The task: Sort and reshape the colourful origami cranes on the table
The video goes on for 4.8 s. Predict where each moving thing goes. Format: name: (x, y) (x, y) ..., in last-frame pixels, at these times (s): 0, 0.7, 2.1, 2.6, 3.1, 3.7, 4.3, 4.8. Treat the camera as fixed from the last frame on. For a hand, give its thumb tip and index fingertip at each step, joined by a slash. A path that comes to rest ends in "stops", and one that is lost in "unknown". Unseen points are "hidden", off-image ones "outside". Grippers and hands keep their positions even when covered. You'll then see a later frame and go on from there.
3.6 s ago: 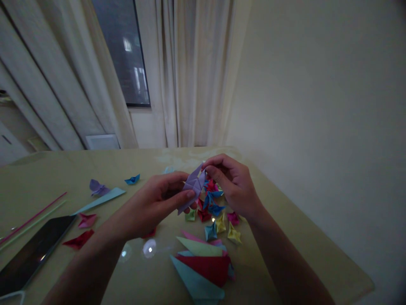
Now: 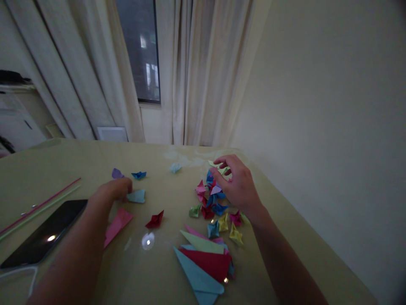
light blue folded paper: hidden (183, 190) (207, 254) (204, 252) (208, 251) (208, 251) (206, 251) (205, 252)
stack of colourful folded papers: (206, 263) (206, 263) (208, 261) (204, 253) (212, 251) (212, 251) (210, 251) (208, 252)
right hand: (213, 168)/(214, 164) (213, 191)/(218, 174) (220, 268)/(216, 262) (213, 252)/(209, 245) (215, 254)/(222, 237) stops

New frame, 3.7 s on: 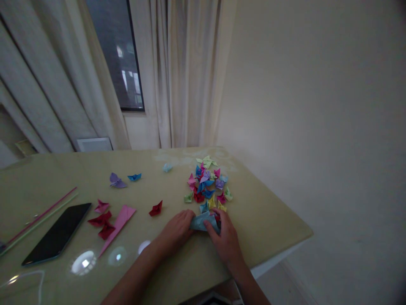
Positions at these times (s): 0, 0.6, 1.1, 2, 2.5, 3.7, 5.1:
light blue folded paper: (201, 222) (200, 221) (199, 222) (198, 225) (199, 225) (191, 218) (195, 229)
stack of colourful folded papers: (204, 223) (203, 223) (201, 224) (200, 226) (202, 226) (195, 216) (199, 228)
left hand: (189, 229)/(194, 224) (192, 230)/(192, 224) (189, 235)/(190, 228) (190, 235)/(188, 227) (190, 237)/(192, 231) (197, 226)/(199, 216) (191, 235)/(193, 230)
right hand: (208, 220)/(212, 210) (208, 220)/(212, 211) (207, 221)/(210, 211) (206, 224)/(207, 213) (206, 223)/(209, 211) (198, 250)/(202, 221) (199, 242)/(204, 214)

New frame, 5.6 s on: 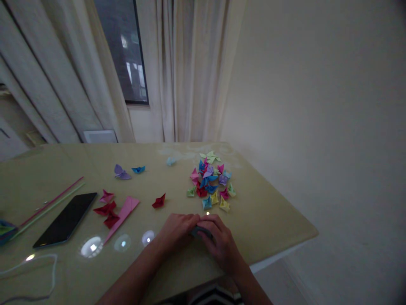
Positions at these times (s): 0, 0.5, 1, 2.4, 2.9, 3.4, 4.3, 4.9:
stack of colourful folded papers: (200, 231) (194, 230) (194, 229) (188, 244) (193, 243) (197, 249) (189, 234) (191, 235)
pink folded paper: (124, 213) hidden hidden (195, 221) (191, 209) (199, 228) (191, 235) (191, 235)
red origami boat: (159, 202) (159, 202) (159, 202) (159, 202) (159, 202) (159, 202) (171, 206) (179, 209)
left hand: (192, 231)/(197, 228) (143, 192)/(139, 194) (139, 188)/(140, 186) (192, 206)/(187, 198) (193, 211)/(200, 212) (189, 232)/(199, 219) (173, 211)/(173, 198) (170, 210)/(178, 208)
right hand: (200, 233)/(195, 227) (201, 228)/(201, 223) (200, 228)/(197, 217) (203, 243)/(199, 229) (209, 227)/(203, 225) (216, 219)/(210, 220) (197, 231)/(197, 212) (187, 215)/(183, 204)

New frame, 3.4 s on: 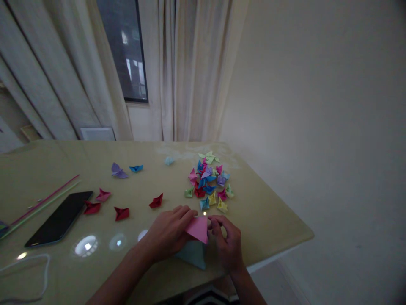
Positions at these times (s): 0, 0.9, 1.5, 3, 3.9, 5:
stack of colourful folded papers: (193, 250) (186, 235) stops
pink folded paper: (196, 229) (188, 235) stops
red origami boat: (156, 202) (168, 206) (176, 210) (201, 194) hidden hidden
red origami boat: (122, 213) (122, 213) (122, 213) (143, 201) (204, 174) hidden
left hand: (186, 233)/(196, 220) (171, 211)/(171, 197) (167, 210)/(176, 208) (149, 200)/(146, 191) (166, 166)/(165, 157) (179, 179)/(184, 176)
right hand: (213, 220)/(207, 221) (194, 231)/(194, 212) (184, 215)/(181, 204) (219, 169)/(217, 161) (202, 176)/(201, 176) (207, 174)/(205, 176)

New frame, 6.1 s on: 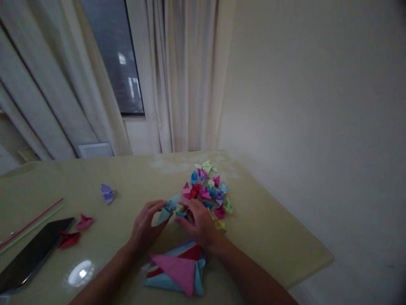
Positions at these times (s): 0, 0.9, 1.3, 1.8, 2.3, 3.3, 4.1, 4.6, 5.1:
red origami boat: (70, 240) (70, 240) (70, 240) (70, 240) (70, 240) (70, 240) (70, 240) (70, 240) (114, 223)
pink origami boat: (85, 223) (85, 223) (85, 223) (85, 223) (85, 223) (85, 223) (157, 205) (174, 217) (189, 204)
purple origami butterfly: (108, 194) (118, 189) (126, 191) (134, 197) (136, 198) (199, 188) (193, 193) (197, 193) (197, 193)
left hand: (167, 215)/(165, 204) (117, 202)/(116, 200) (126, 203)/(127, 202) (134, 204)/(135, 201) (132, 204)/(135, 201) unknown
right hand: (175, 216)/(177, 206) (195, 197)/(193, 193) (193, 199)/(190, 198) (190, 203)/(187, 204) (189, 204)/(187, 205) (205, 189)/(204, 188) (199, 193)/(198, 188) (173, 217)/(174, 216) (199, 192)/(197, 192)

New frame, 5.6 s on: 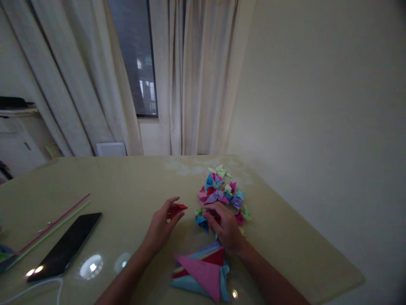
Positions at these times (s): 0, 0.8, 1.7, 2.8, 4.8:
stack of colourful folded papers: (204, 271) (205, 271) (213, 261) (204, 229) (189, 238)
pink folded paper: (204, 274) (205, 276) (214, 266) (198, 229) hidden
red origami boat: (176, 209) (216, 212) hidden hidden hidden
left hand: (181, 211)/(180, 200) (192, 254)/(195, 230) (196, 262)/(200, 259) (207, 238)/(206, 229) (203, 239)/(203, 227)
right hand: (205, 213)/(203, 210) (227, 194)/(223, 195) (220, 201)/(217, 206) (203, 241)/(200, 209) (194, 269)/(195, 218)

